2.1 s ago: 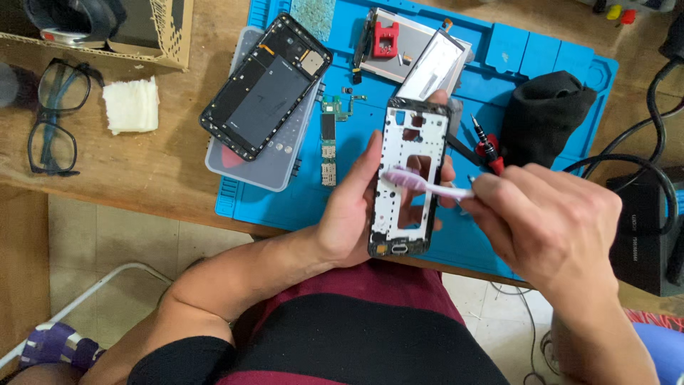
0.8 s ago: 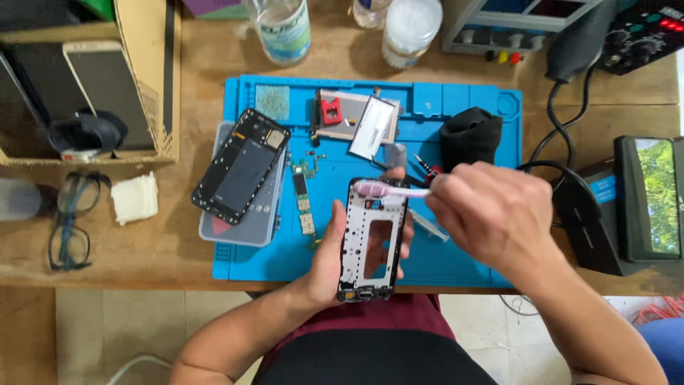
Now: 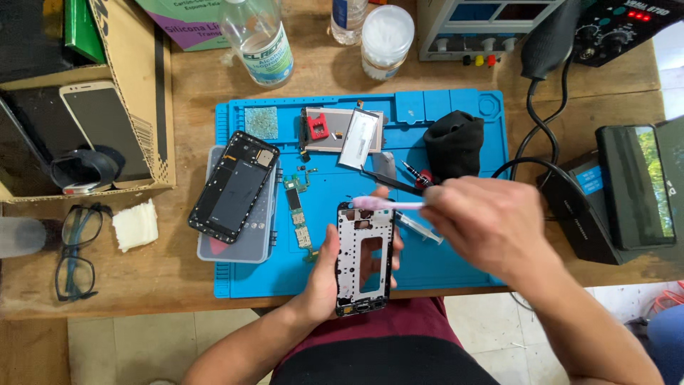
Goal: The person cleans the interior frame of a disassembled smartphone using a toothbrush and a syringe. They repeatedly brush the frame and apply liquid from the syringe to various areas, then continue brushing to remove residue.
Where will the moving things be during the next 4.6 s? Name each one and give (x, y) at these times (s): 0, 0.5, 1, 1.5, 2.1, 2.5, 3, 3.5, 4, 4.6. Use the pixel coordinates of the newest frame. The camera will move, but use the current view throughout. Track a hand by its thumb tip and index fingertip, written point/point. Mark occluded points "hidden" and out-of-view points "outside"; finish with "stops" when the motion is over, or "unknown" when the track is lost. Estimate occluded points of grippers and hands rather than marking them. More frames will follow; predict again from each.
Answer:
smartphone inner frame with silver plate: (364, 258) (361, 254) (354, 257) (356, 257) (364, 259) (366, 260) (349, 255) (340, 256) (335, 244) (327, 238)
pink and white toothbrush: (416, 205) (398, 206) (422, 207) (428, 209) (401, 216) (393, 217) (410, 212) (425, 213) (415, 235) (409, 238)
left hand: (329, 223)/(383, 193) (328, 222)/(378, 193) (323, 223)/(375, 193) (322, 225)/(373, 194) (335, 226)/(384, 201) (338, 228)/(384, 203) (318, 226)/(367, 194) (304, 228)/(355, 194) (290, 214)/(348, 187) (290, 209)/(339, 177)
right hand: (416, 207)/(431, 205) (405, 210)/(419, 204) (422, 211)/(437, 207) (426, 211)/(443, 208) (408, 218)/(427, 215) (400, 219)/(422, 215) (413, 215)/(432, 212) (426, 215)/(441, 210) (419, 244)/(430, 237) (409, 240)/(427, 235)

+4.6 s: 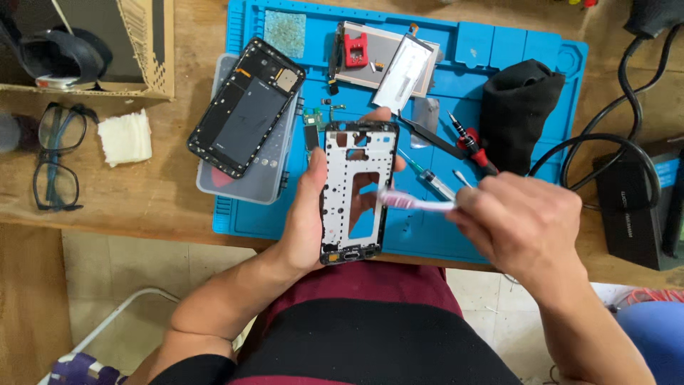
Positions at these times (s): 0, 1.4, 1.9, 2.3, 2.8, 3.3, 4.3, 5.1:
smartphone inner frame with silver plate: (357, 192) (355, 186) (372, 202) (381, 212) (391, 222) (393, 221) (393, 223) (339, 156)
pink and white toothbrush: (446, 206) (442, 220) (469, 161) (462, 169) (441, 179) (444, 181) (445, 178) (437, 229)
left hand: (320, 150)/(382, 120) (316, 149)/(374, 113) (340, 156)/(400, 127) (356, 167)/(414, 144) (368, 175)/(422, 154) (366, 184)/(422, 163) (372, 176)/(424, 178) (296, 115)/(362, 96)
right hand: (447, 210)/(467, 206) (445, 212)/(471, 213) (474, 163)/(486, 171) (465, 172)/(480, 172) (445, 180)/(465, 182) (451, 182)/(464, 180) (448, 176)/(473, 185) (452, 234)/(450, 220)

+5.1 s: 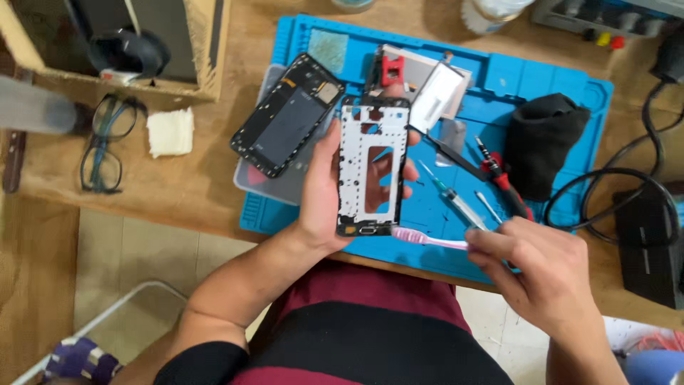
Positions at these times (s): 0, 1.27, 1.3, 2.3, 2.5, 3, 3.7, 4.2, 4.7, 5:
smartphone inner frame with silver plate: (372, 166) (373, 162) (374, 162) (340, 149) (356, 150) (398, 187) (408, 202) (409, 223) (396, 219) (406, 227)
pink and white toothbrush: (457, 245) (411, 252) (409, 253) (451, 218) (409, 248) (422, 235) (424, 242) (472, 176) (481, 190) (457, 196)
left hand: (337, 124)/(398, 113) (329, 127)/(390, 96) (330, 127)/(393, 101) (286, 128)/(334, 68) (301, 128)/(351, 69) (374, 137)/(429, 115) (356, 137)/(446, 138) (379, 157)/(450, 161) (370, 161)/(440, 154) (389, 172)/(450, 170)
right hand: (473, 251)/(472, 237) (427, 253)/(432, 245) (422, 255)/(426, 247) (449, 237)/(460, 233) (420, 249)/(429, 247) (433, 238)/(439, 232) (438, 236)/(447, 231) (474, 187)/(489, 195) (493, 198)/(501, 191) (471, 201)/(485, 197)

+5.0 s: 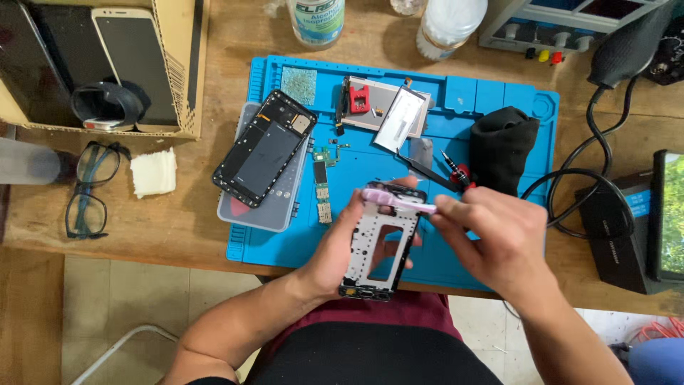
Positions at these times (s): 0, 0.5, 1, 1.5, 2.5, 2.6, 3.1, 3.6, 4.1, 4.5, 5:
smartphone inner frame with silver plate: (382, 242) (364, 241) (373, 244) (376, 249) (350, 222) (353, 224) (352, 213) (362, 220) (373, 234) (380, 250) (379, 247)
pink and white toothbrush: (425, 207) (441, 202) (420, 211) (416, 214) (488, 198) (462, 207) (412, 253) (445, 185) (416, 199) (415, 206) (415, 206)
left hand: (359, 191)/(417, 184) (343, 191)/(399, 183) (352, 191)/(405, 184) (350, 201)/(402, 191) (318, 176)/(375, 161) (323, 174)/(378, 160) (320, 165)/(373, 150) (329, 172)/(385, 157) (349, 183)/(403, 172) (364, 198)/(416, 191) (364, 195)/(414, 188)
right hand: (438, 211)/(450, 206) (449, 210)/(458, 204) (433, 218)/(435, 208) (431, 218)/(429, 212) (507, 209)/(502, 198) (494, 217)/(480, 204) (423, 252)/(434, 249) (453, 198)/(454, 187) (432, 206)/(430, 198) (434, 212)/(435, 203) (431, 214)/(432, 203)

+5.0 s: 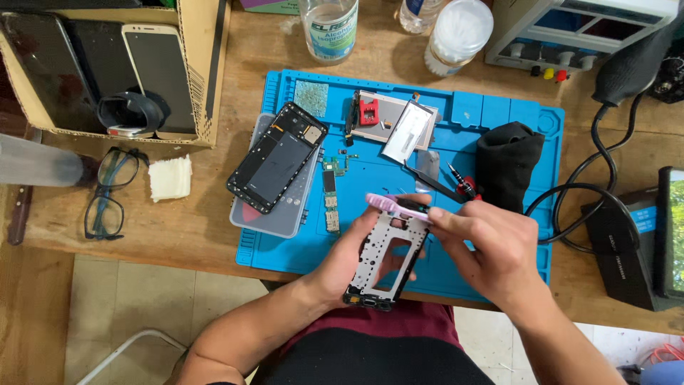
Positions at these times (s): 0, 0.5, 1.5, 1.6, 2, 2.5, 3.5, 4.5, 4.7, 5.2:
smartphone inner frame with silver plate: (387, 256) (384, 240) (376, 230) (372, 225) (379, 232) (388, 224) (376, 217) (363, 210) (352, 207) (355, 204)
pink and white toothbrush: (423, 216) (405, 219) (395, 224) (378, 263) (423, 228) (386, 239) (604, 266) hidden hidden (487, 240)
left hand: (373, 204)/(422, 199) (332, 185)/(411, 184) (352, 183)/(406, 172) (347, 180)/(400, 169) (361, 187)/(404, 173) (374, 200)/(403, 177) (349, 177)/(381, 154) (328, 165)/(375, 145) (317, 163)/(364, 143) (316, 161)/(365, 138)
right hand: (439, 224)/(439, 213) (420, 234)/(424, 232) (423, 234)/(428, 234) (412, 261)/(414, 258) (417, 242)/(431, 216) (381, 242)/(386, 235) (559, 303)/(552, 292) (610, 310)/(649, 317) (586, 304)/(627, 302) (481, 281)/(492, 245)

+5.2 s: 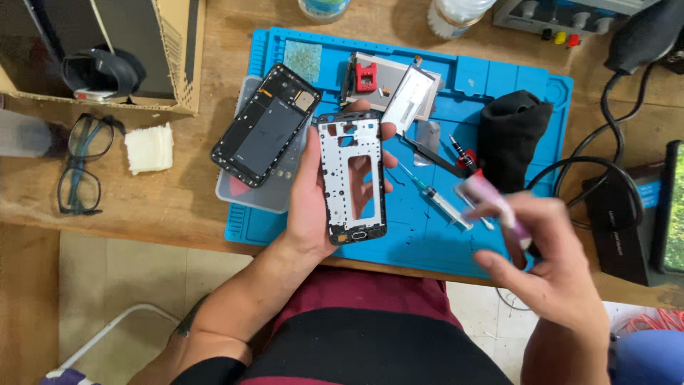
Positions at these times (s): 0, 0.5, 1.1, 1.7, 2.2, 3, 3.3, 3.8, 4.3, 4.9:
smartphone inner frame with silver plate: (353, 178) (347, 173) (346, 173) (353, 181) (353, 182) (355, 167) (359, 170) (365, 173) (368, 173) (372, 175)
pink and white toothbrush: (507, 216) (441, 250) (441, 227) (426, 214) stops
black tweezers: (434, 156) (434, 156) (434, 156) (432, 158) (482, 206) (453, 248) (414, 255) hidden hidden hidden
left hand: (311, 130)/(364, 105) (302, 128)/(361, 104) (301, 128)/(361, 104) (311, 131)/(375, 116) (311, 132)/(374, 115) (310, 145)/(388, 116) (317, 148)/(392, 121) (325, 147)/(399, 126) (330, 149)/(406, 129) (333, 146)/(406, 129)
right hand: (482, 258)/(497, 221) (451, 260)/(449, 243) (433, 233)/(445, 227) (433, 171)/(449, 158) (453, 199)/(459, 182) (418, 244)/(428, 232) (386, 248)/(390, 238) (387, 250)/(393, 243) (394, 248)/(402, 241) (385, 248)/(390, 240)

